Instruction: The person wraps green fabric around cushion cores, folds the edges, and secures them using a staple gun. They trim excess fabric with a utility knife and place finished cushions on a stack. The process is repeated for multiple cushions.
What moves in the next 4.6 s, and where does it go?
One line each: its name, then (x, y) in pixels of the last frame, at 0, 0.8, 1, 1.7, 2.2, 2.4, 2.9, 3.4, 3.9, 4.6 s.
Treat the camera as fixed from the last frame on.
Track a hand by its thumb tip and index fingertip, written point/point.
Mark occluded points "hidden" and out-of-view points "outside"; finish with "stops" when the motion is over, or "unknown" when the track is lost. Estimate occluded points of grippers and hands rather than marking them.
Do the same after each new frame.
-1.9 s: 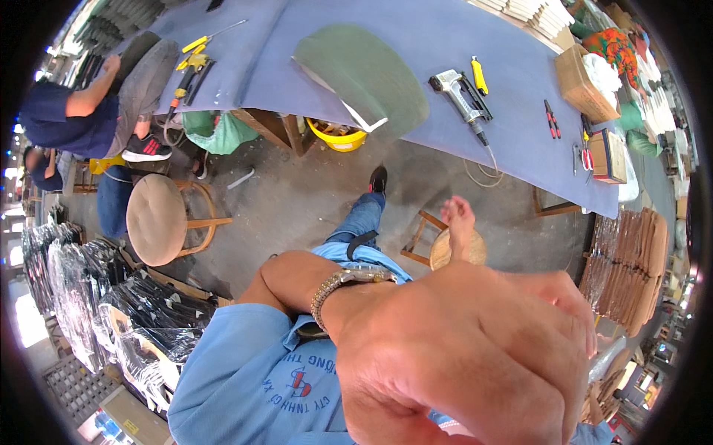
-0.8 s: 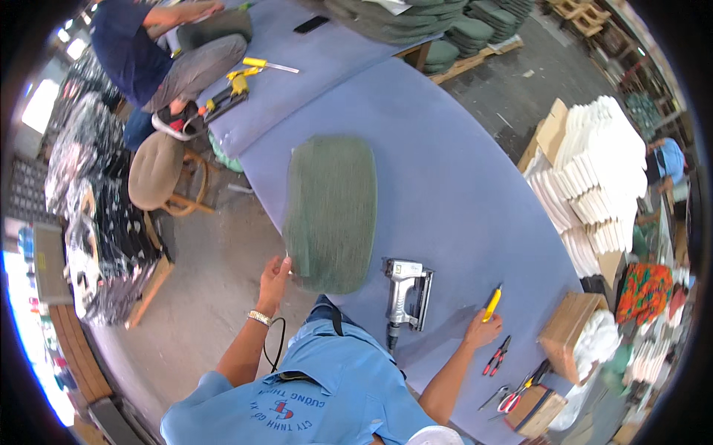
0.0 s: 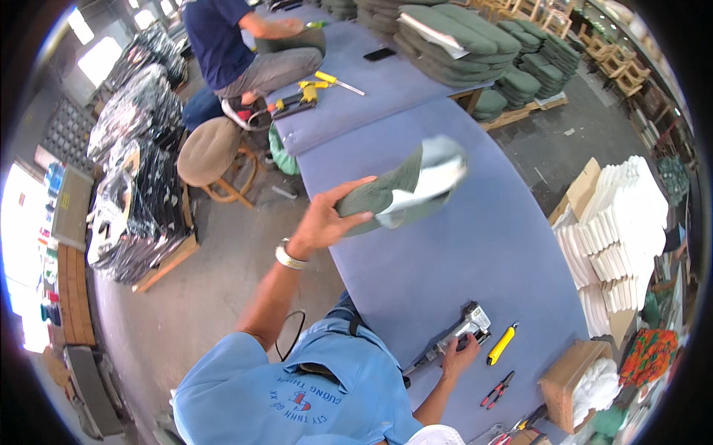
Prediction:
green fabric-covered cushion: (401, 191) (371, 255) (381, 252) (395, 244) (416, 257) (425, 262) (442, 265) (450, 271) (436, 264) (433, 263)
left hand: (368, 218)/(369, 181) (335, 205)/(384, 185) (351, 195)/(397, 171) (392, 209)/(407, 148) (442, 213)/(474, 164) (457, 220)/(493, 173) (481, 239)/(519, 200) (478, 244)/(523, 205) (476, 237)/(514, 198) (459, 243)/(492, 193)
right hand: (455, 340)/(472, 334) (385, 240)/(388, 223) (410, 221)/(411, 221) (433, 211)/(429, 215) (456, 236)/(463, 232) (473, 240)/(481, 234) (491, 249)/(502, 248) (522, 262)/(528, 259) (484, 248)/(492, 250) (482, 237)/(488, 240)

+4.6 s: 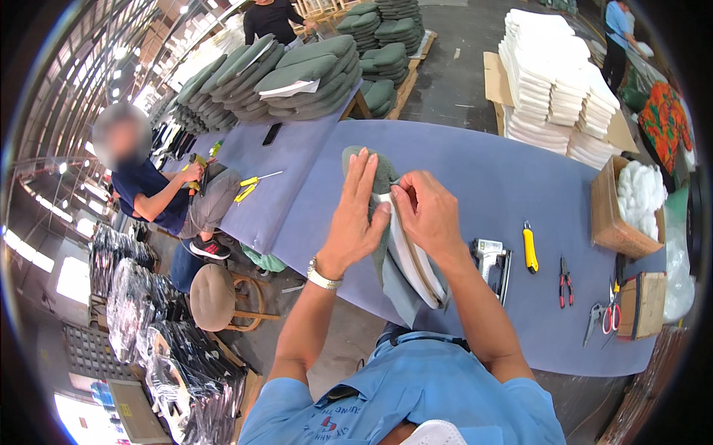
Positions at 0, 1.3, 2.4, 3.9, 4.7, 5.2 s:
green fabric-covered cushion: (399, 239) (425, 305) (412, 300) (400, 303) (410, 295) (412, 297)
silver pneumatic staple gun: (491, 267) (491, 267) (491, 267) (491, 267) (497, 257) (468, 260)
left hand: (387, 209)/(370, 158) (429, 277)/(436, 236) (431, 269)/(437, 243) stops
right hand: (393, 189)/(403, 188) (458, 224)/(461, 232) (447, 246)/(448, 257) (446, 253)/(447, 264) (482, 272)/(498, 253) (457, 285)/(462, 267)

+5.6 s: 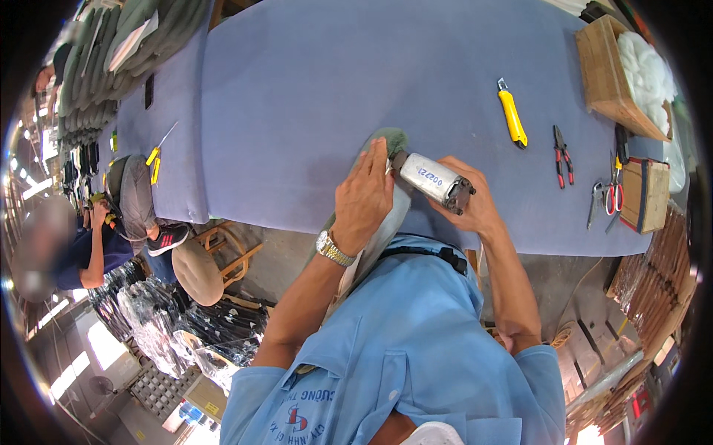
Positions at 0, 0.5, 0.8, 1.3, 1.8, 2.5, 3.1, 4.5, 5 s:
green fabric-covered cushion: (372, 226) (369, 220) (374, 222) (376, 185) (381, 188) (381, 187) (380, 198) (381, 192) (387, 194)
silver pneumatic staple gun: (433, 181) (434, 185) (440, 180) (488, 184) stops
yellow utility knife: (513, 115) (513, 115) (513, 115) (513, 115) (513, 115) (418, 58) (373, 119) (388, 114) (390, 125)
left hand: (387, 173)/(380, 138) (393, 176)/(385, 142) (392, 171)/(377, 138) (390, 119)/(371, 97) (397, 120)/(375, 91) (387, 75)/(375, 54) (377, 132)/(362, 104) (379, 137)/(373, 126) (383, 153)/(378, 132)
right hand: (429, 202)/(427, 173) (438, 211)/(430, 167) (443, 202)/(441, 169) (433, 123)/(441, 118) (409, 99)/(413, 102) (427, 86)/(435, 73) (398, 99)/(403, 104) (404, 96)/(407, 103) (409, 101)/(411, 110)

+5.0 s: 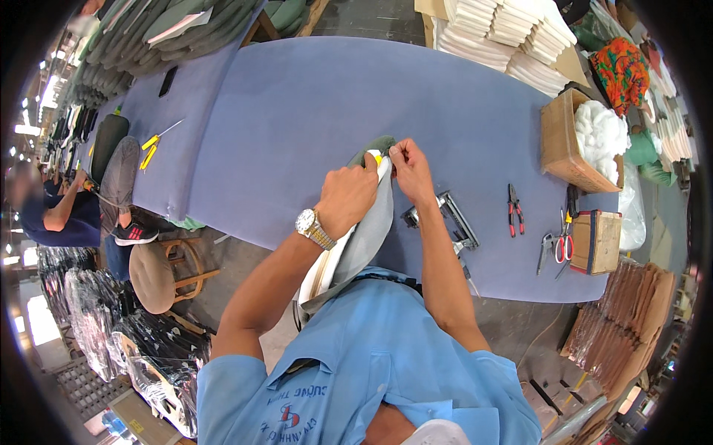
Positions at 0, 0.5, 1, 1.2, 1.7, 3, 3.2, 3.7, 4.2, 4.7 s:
green fabric-covered cushion: (354, 231) (358, 231) (364, 230) (363, 229) (368, 238) (368, 238) (368, 238) (357, 228) (335, 228) (332, 216)
yellow utility knife: (374, 160) (374, 174) (382, 166) (377, 147) (372, 164) (525, 191) (496, 188) (493, 201) stops
left hand: (365, 181)/(364, 164) (371, 193)/(365, 166) (381, 180)/(375, 154) (379, 157)/(369, 130) (378, 185)/(385, 164) (322, 290)/(327, 288) (297, 232)/(308, 237) (310, 270)/(323, 267) (278, 222)/(284, 218) (283, 219)/(290, 218)
right hand: (391, 148)/(392, 156) (401, 150)/(402, 158) (412, 152)/(409, 158) (420, 139)/(417, 146) (398, 182)/(391, 187) (525, 168)/(526, 181) (502, 174)/(505, 183) (472, 211)/(479, 200) (462, 205)/(477, 195) (434, 186)/(427, 177)

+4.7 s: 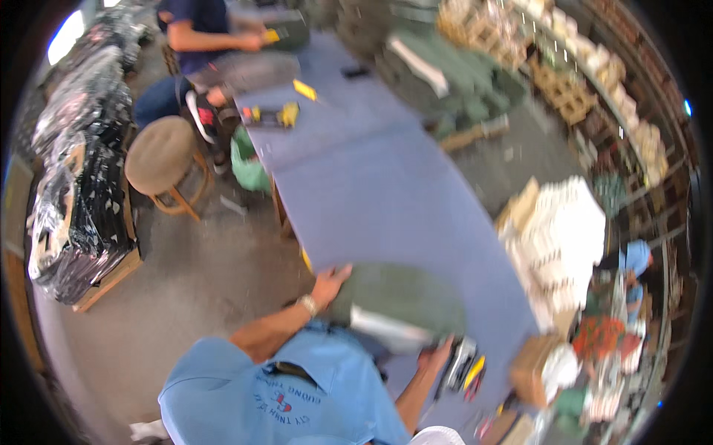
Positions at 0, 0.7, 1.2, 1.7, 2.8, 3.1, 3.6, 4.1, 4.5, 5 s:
green fabric-covered cushion: (396, 304) (401, 283) (421, 286) (417, 291) (423, 272) (422, 253) (409, 232) (413, 244) (421, 256) (432, 263)
left hand: (353, 270)/(347, 270) (357, 260)/(349, 260) (360, 276)/(364, 284) (384, 326)/(380, 291) (377, 296)/(372, 273) (370, 271)/(369, 252) (357, 262)/(356, 247) (367, 285)/(357, 266) (383, 292)/(369, 271) (377, 290)/(369, 269)
right hand: (452, 337)/(446, 328) (387, 310)/(368, 325) (405, 296)/(399, 318) (401, 295)/(411, 319) (391, 279)/(390, 296) (385, 253)/(383, 273) (365, 245)/(369, 264) (378, 270)/(376, 286) (389, 287)/(380, 298) (442, 341)/(450, 340)

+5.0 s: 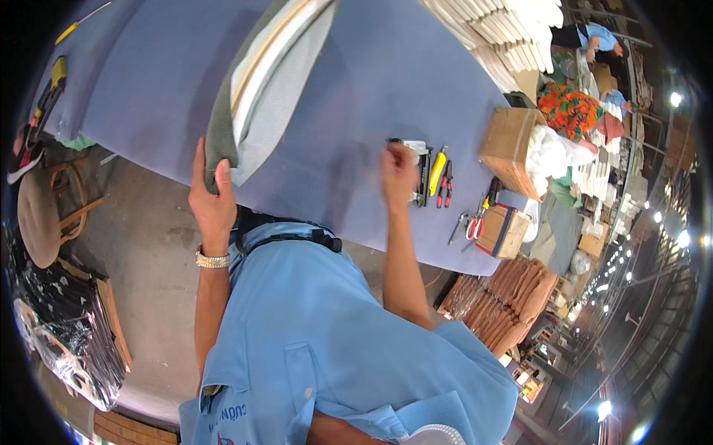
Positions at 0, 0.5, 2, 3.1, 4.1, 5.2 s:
green fabric-covered cushion: (265, 83) (279, 90) (288, 83) (296, 81) (305, 93) (291, 173)
silver pneumatic staple gun: (416, 167) (394, 160) (302, 200) (373, 180) stops
left hand: (228, 161)/(206, 140) (262, 164)/(224, 139) (261, 191)/(227, 145) (269, 172)/(236, 137) (284, 193)/(267, 148) (305, 194)/(315, 140)
right hand: (373, 154)/(384, 147) (392, 155)/(396, 149) (300, 216)/(297, 190) (376, 61)/(377, 52) (385, 33)/(393, 47) (332, 166)/(338, 172)

